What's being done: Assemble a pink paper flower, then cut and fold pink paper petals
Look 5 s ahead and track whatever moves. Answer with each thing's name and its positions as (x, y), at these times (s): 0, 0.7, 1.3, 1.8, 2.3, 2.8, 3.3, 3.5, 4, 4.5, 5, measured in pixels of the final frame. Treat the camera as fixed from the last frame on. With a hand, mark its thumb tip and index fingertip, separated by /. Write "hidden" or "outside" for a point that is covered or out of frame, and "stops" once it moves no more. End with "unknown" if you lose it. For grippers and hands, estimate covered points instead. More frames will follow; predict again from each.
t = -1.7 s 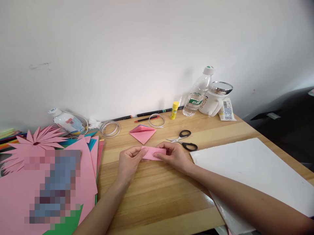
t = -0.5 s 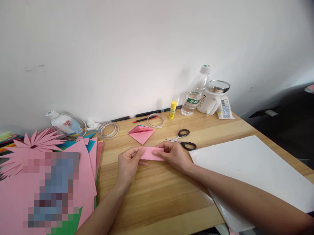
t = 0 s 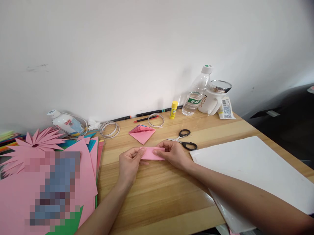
left hand: (148, 149)/(147, 150) (152, 153)/(153, 151) (154, 155)/(152, 156) (154, 154)/(154, 154) (155, 156)/(154, 155) (155, 155)/(154, 155) (155, 156)/(154, 155) (155, 156)/(154, 155) (156, 155)/(154, 155) (155, 155)/(154, 156) (154, 154)/(153, 158)
right hand: (155, 153)/(157, 154) (155, 154)/(157, 153) (155, 155)/(156, 152) (156, 149)/(157, 152) (156, 150)/(158, 153) (156, 150)/(158, 152) (157, 151)/(158, 152) (156, 151)/(159, 152) (157, 149)/(159, 151) (157, 147)/(159, 152) (155, 152)/(157, 153)

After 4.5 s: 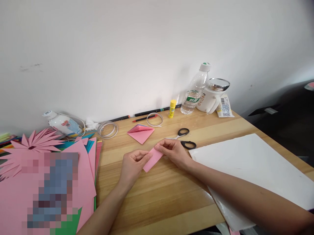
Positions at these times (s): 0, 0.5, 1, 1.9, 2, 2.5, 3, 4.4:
left hand: (154, 155)/(152, 155) (152, 154)/(152, 158) (151, 153)/(151, 157) (152, 154)/(150, 157) (152, 154)/(149, 157) (154, 157)/(154, 161) (154, 156)/(152, 162) (152, 154)/(149, 163)
right hand: (156, 147)/(158, 151) (153, 152)/(155, 153) (153, 155)/(155, 153) (155, 147)/(158, 151) (155, 147)/(158, 151) (154, 151)/(158, 154) (154, 154)/(157, 153) (154, 158)/(157, 159)

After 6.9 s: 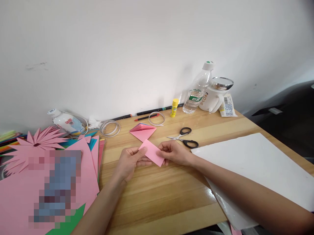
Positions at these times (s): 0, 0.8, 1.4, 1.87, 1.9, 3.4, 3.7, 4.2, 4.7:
small pink paper square: (152, 153) (151, 152) (151, 152) (151, 152) (151, 152) (152, 153) (153, 155) (142, 147) (156, 159)
left hand: (149, 148)/(152, 151) (149, 148)/(151, 150) (150, 148)/(151, 151) (150, 148)/(151, 152) (150, 148)/(151, 152) (153, 156)/(151, 153) (155, 157)/(152, 154) (144, 148)/(140, 144) (159, 160)/(156, 157)
right hand: (155, 155)/(159, 157) (158, 161)/(158, 156) (158, 161)/(158, 159) (154, 159)/(159, 159) (154, 159)/(159, 158) (155, 154)/(158, 157) (159, 153)/(161, 157) (159, 146)/(160, 150) (158, 153)/(160, 154)

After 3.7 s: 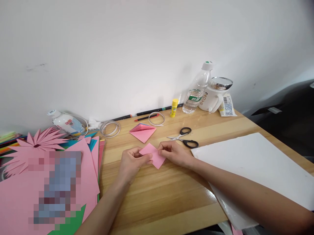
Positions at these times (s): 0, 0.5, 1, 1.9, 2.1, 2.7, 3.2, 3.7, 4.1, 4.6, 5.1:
small pink paper square: (153, 155) (142, 147) (156, 159) (146, 150) (138, 144) (150, 146) (150, 145) (148, 147) (149, 146) (151, 143) (155, 141)
left hand: (155, 157)/(152, 154) (144, 148)/(140, 144) (159, 160)/(156, 157) (147, 150)/(144, 147) (141, 145)/(137, 142) (154, 154)/(152, 144) (152, 151)/(150, 140) (148, 149)/(148, 139) (147, 147)/(146, 137) (151, 150)/(141, 130) (152, 156)/(157, 149)
right hand: (159, 153)/(161, 157) (159, 146)/(160, 150) (158, 153)/(160, 154) (158, 154)/(162, 155) (157, 151)/(161, 151) (155, 162)/(153, 144) (156, 158)/(152, 142) (158, 146)/(154, 148) (160, 144)/(161, 148) (159, 150)/(152, 147) (160, 148)/(154, 145)

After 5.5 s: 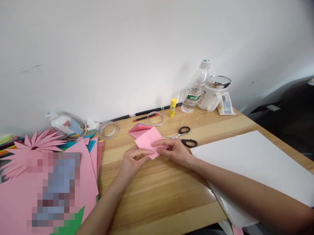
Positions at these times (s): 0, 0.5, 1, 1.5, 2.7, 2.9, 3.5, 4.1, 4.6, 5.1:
small pink paper square: (151, 143) (151, 142) (151, 140) (153, 141) (154, 147) (155, 146) (154, 147) stops
left hand: (152, 156)/(155, 153) (153, 154)/(152, 154) (152, 152)/(132, 131) (154, 153)/(151, 143) (154, 154)/(152, 148) stops
right hand: (157, 151)/(152, 147) (155, 154)/(151, 148) (155, 156)/(156, 152) (156, 154)/(160, 142) (154, 159)/(152, 143) (154, 159)/(152, 142) (154, 160)/(152, 143) (154, 159)/(151, 145) (154, 160)/(153, 149) (156, 158)/(154, 152)

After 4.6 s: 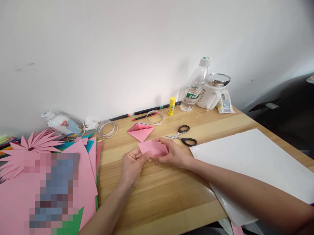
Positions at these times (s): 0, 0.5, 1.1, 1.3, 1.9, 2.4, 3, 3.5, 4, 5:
small pink paper square: (153, 148) (152, 148) (150, 149) (151, 146) (151, 145) (153, 140) (142, 143) (148, 145) (151, 149) (154, 143)
left hand: (154, 153)/(152, 149) (154, 155)/(152, 149) (151, 152)/(149, 147) (151, 152)/(150, 147) (150, 154)/(144, 144) (151, 153)/(151, 149) (143, 149)/(144, 152) (148, 148)/(149, 149) (146, 150)/(149, 149) (154, 153)/(156, 146)
right hand: (153, 159)/(152, 148) (155, 157)/(153, 152) (156, 157)/(152, 149) (155, 157)/(154, 151) (154, 157)/(153, 153) (154, 154)/(154, 147) (160, 151)/(150, 146) (156, 156)/(150, 152) (154, 162)/(153, 160) (156, 151)/(158, 151)

